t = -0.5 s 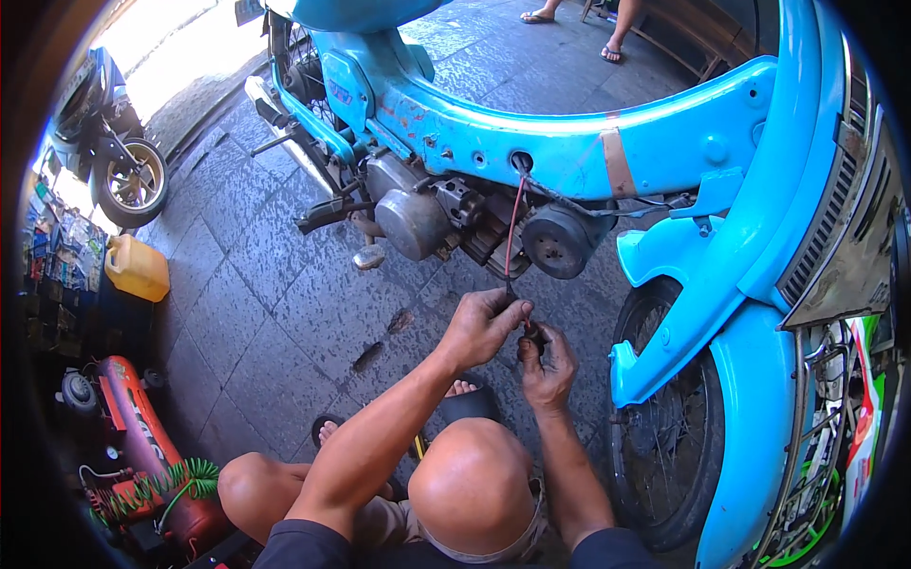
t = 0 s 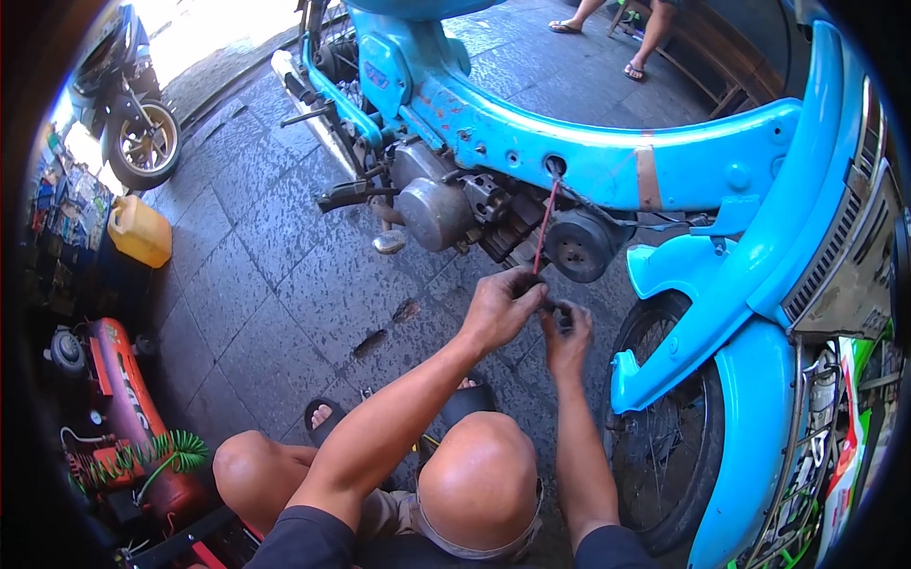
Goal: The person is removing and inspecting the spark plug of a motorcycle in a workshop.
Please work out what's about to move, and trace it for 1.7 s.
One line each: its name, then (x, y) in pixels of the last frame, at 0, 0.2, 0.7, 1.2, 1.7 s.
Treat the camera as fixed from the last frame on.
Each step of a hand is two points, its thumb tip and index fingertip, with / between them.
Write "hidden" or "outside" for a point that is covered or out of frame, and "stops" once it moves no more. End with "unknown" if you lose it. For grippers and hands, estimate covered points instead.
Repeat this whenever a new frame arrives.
black spark plug cap with red lead: (555, 312) (551, 294) (568, 290) (565, 291) (575, 275)
left hand: (542, 288)/(536, 286) (546, 285)/(543, 281) (543, 264)/(538, 264) (477, 229)/(487, 238) (445, 227)/(457, 236)
right hand: (543, 313)/(552, 303) (567, 291)/(557, 287) (590, 276)/(583, 286) (587, 263)/(573, 266) (579, 265)/(572, 282)

